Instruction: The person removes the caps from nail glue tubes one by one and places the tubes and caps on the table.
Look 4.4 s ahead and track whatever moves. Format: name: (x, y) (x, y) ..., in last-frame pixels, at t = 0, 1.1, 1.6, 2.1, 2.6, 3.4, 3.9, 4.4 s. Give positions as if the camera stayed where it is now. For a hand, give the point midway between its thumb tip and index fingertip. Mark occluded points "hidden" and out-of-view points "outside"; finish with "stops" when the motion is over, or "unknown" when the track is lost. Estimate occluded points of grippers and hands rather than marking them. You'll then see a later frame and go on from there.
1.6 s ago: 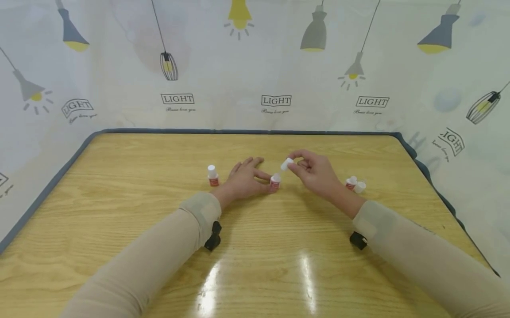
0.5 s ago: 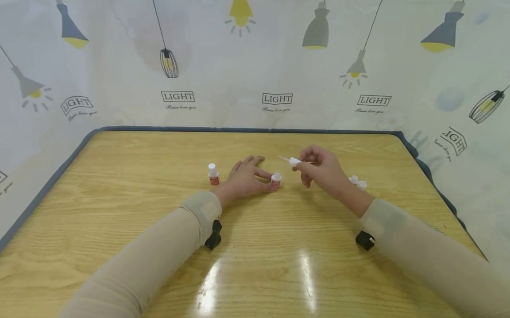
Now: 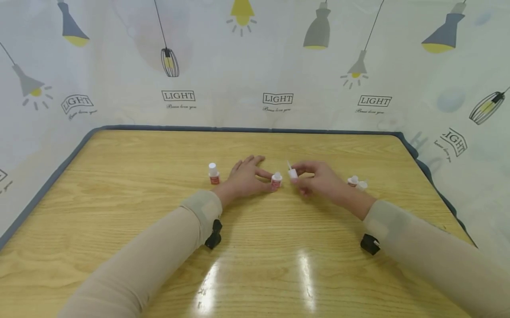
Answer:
left hand: (275, 181) (275, 179) (259, 157) (225, 150) (217, 177) stops
right hand: (289, 175) (285, 179) (275, 150) (236, 147) (218, 163) (214, 167) stops

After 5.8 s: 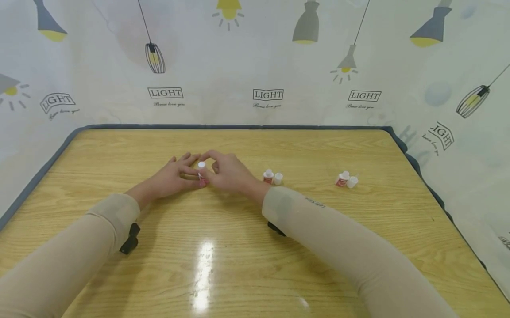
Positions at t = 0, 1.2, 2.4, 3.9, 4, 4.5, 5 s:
white nail glue cap with brush: (202, 167) (202, 168) (203, 160) (208, 155) (206, 156) (208, 165) (216, 176)
right hand: (202, 165) (203, 166) (204, 158) (213, 159) (213, 162) (210, 166) (217, 178)

